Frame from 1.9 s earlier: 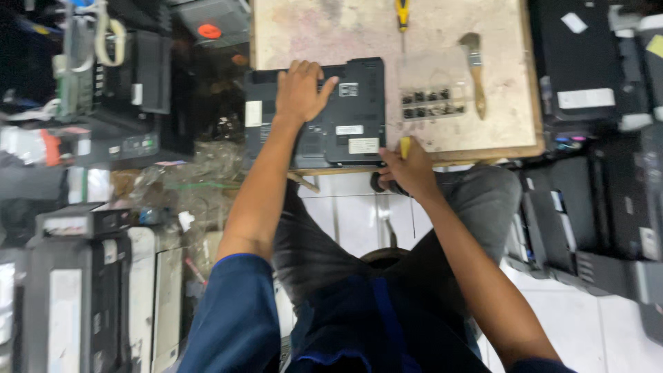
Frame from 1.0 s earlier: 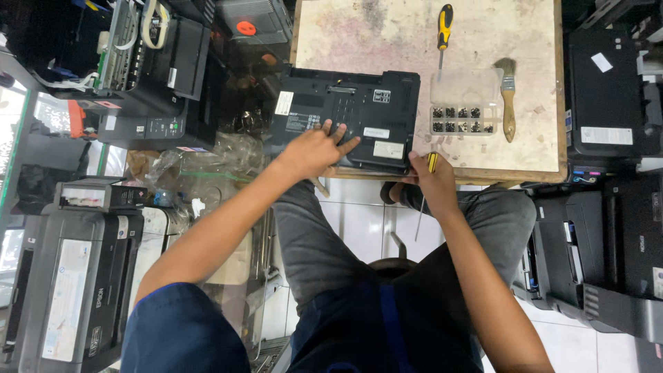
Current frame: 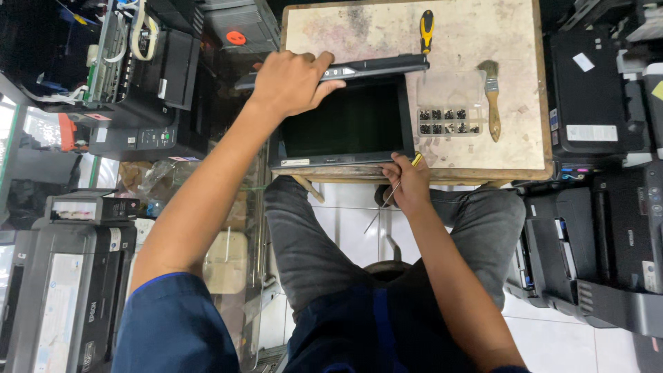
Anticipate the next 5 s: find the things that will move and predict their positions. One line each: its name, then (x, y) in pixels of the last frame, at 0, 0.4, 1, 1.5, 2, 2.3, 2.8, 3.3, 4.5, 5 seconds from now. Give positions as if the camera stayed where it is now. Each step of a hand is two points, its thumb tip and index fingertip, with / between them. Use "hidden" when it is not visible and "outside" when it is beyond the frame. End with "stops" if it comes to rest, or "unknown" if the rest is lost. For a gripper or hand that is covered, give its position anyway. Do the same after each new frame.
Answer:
black laptop: (340, 112) (343, 94) (341, 84) (342, 119) (345, 124) (344, 119) (337, 121) stops
long thin screwdriver with yellow striped handle: (397, 189) (404, 189) (405, 190) (409, 189) (412, 186) (443, 197) (525, 133) (510, 124) (498, 132) (494, 130)
left hand: (343, 83)/(322, 59) (342, 35)/(313, 19) (339, 4)/outside (329, 142)/(338, 111) (335, 185)/(340, 145) (340, 178)/(341, 144) (446, 135)/(452, 92) (448, 133)/(455, 85) (439, 139)/(460, 102) (440, 139)/(460, 102)
right hand: (394, 155)/(403, 155) (399, 159)/(415, 158) (399, 159)/(406, 163) (400, 153)/(410, 161) (428, 156)/(410, 169) (451, 160)/(438, 174) (539, 124)/(527, 129) (522, 121)/(514, 124) (500, 135)/(496, 133) (498, 135)/(496, 132)

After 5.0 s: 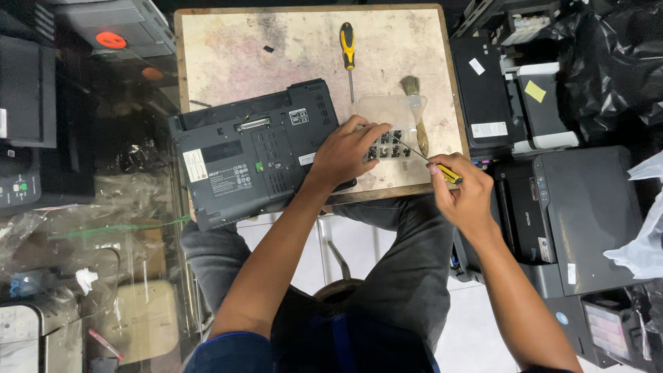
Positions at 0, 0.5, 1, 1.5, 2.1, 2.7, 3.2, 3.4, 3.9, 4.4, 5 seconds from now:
long thin screwdriver with yellow striped handle: (428, 161) (428, 160) (439, 157) (445, 153) (444, 151) (442, 151) (457, 153) (461, 156) (461, 171) (459, 173) (420, 170)
left hand: (373, 162)/(389, 127) (374, 161)/(389, 128) (374, 160)/(385, 123) (384, 138)/(384, 124) (384, 131)/(382, 130) (382, 134)/(381, 136) (371, 108)/(374, 99) (357, 100)/(361, 98) (377, 111)/(381, 108) (383, 117)/(387, 113) (365, 113)/(369, 107)
right hand: (432, 165)/(430, 162) (432, 166)/(428, 162) (447, 158)/(440, 157) (460, 155)/(453, 157) (461, 152)/(452, 153) (460, 154)/(451, 154) (478, 157)/(472, 154) (480, 166)/(474, 160) (486, 188)/(477, 178) (484, 191)/(475, 184) (433, 190)/(429, 179)

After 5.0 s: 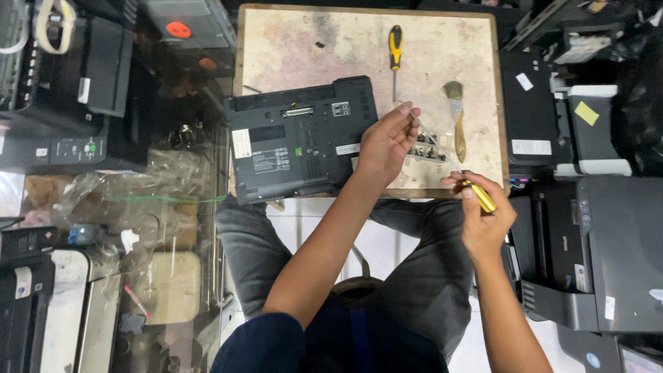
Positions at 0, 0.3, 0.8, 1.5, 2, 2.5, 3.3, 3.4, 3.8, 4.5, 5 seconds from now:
black laptop: (304, 139) (305, 139) (299, 133) (287, 120) (285, 128) (296, 124) (293, 130) (292, 132) (293, 137) (302, 120) (304, 123)
long thin screwdriver with yellow striped handle: (456, 168) (456, 143) (448, 144) (452, 160) (443, 153) (441, 157) (425, 139) (431, 144) (435, 145) (426, 136) (441, 148)
left hand: (407, 109)/(411, 104) (370, 115)/(359, 96) (346, 121)/(324, 93) (336, 138)/(334, 103) (328, 147)/(333, 128) (329, 141)/(336, 130) (329, 142)/(336, 127) (326, 147)/(333, 134) (324, 149)/(338, 135) (306, 74)/(296, 51) (314, 71)/(281, 37)
right hand: (468, 188)/(465, 177) (474, 169)/(472, 158) (467, 164)/(464, 154) (474, 164)/(468, 161) (468, 152)/(465, 154) (467, 150)/(469, 151) (438, 130)/(442, 137) (446, 134)/(449, 140) (452, 134)/(453, 143) (447, 127)/(449, 136) (463, 139)/(466, 146)

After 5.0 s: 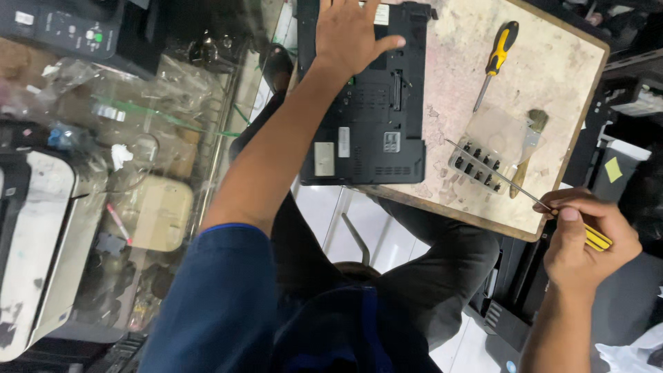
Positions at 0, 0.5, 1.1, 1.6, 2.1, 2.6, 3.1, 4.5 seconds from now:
black laptop: (362, 91) (363, 101) (368, 108) (359, 102) stops
long thin screwdriver with yellow striped handle: (535, 199) (523, 210) (480, 191) (471, 196) (468, 194) (463, 194) (450, 192) (524, 209)
left hand: (403, 38)/outside (349, 27)/(310, 14) (340, 103)/(302, 27) (339, 110)/(279, 65) (360, 137)/(377, 108) (363, 150)/(375, 96) (330, 155)/(355, 95) (456, 157)/(464, 150)
right hand: (571, 205)/(563, 208) (559, 218)/(552, 219) (507, 192)/(499, 199) (490, 191)/(486, 202) (488, 190)/(484, 199) (487, 193)/(483, 197) (474, 192)/(473, 198) (551, 213)/(538, 215)

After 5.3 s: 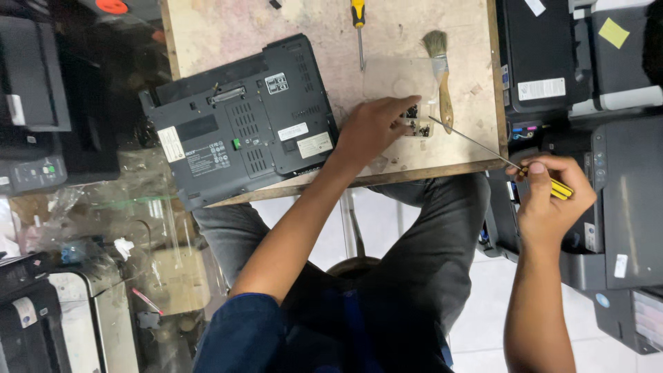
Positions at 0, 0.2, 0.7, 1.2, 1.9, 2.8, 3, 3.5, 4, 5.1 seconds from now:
long thin screwdriver with yellow striped handle: (506, 161) (511, 160) (501, 165) (490, 164) (424, 194) (424, 204) (425, 203) (387, 188) (276, 146) (207, 140)
left hand: (411, 130)/(419, 97) (391, 88)/(389, 71) (286, 5)/outside (249, 78)/(258, 69) (236, 146)/(238, 145) (232, 141)/(242, 142) (246, 145)/(239, 145) (243, 142)/(244, 136) (246, 149)/(243, 136) (228, 131)/(226, 146)
right hand: (536, 159)/(529, 166) (544, 161)/(535, 169) (532, 165)/(524, 170) (521, 163)/(517, 167) (448, 191)/(447, 196) (449, 201)/(445, 204) (449, 201)/(446, 204) (404, 184)/(405, 190) (267, 138)/(272, 144) (184, 128)/(190, 105)

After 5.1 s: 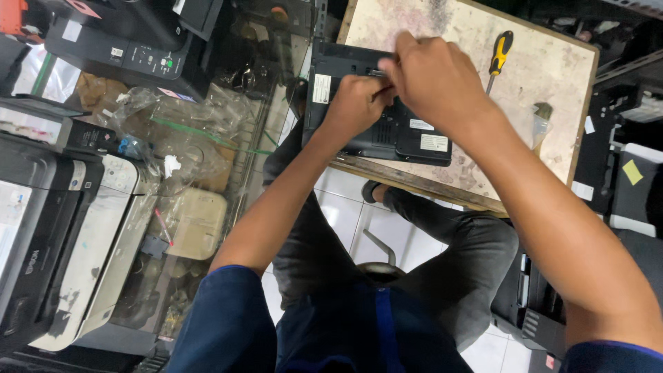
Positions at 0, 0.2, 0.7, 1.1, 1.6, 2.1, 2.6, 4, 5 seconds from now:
long thin screwdriver with yellow striped handle: (394, 87) (403, 84) (397, 73) (399, 82) (392, 76) (400, 76) (391, 67) (391, 67) hidden
left hand: (395, 92)/(382, 104) (403, 89)/(392, 96) (392, 77)/(393, 89) (404, 86)/(389, 101) (392, 83)/(380, 94) (392, 86)/(389, 100) (388, 83)/(377, 94) (386, 88)/(384, 86) (373, 88)/(360, 100)
right hand: (386, 69)/(402, 55) (418, 70)/(416, 68) (397, 60)/(406, 51) (406, 69)/(400, 62) (387, 55)/(409, 57) (406, 71)/(398, 71) (388, 58)/(402, 60) (393, 67)/(386, 64) (383, 67)/(397, 52)

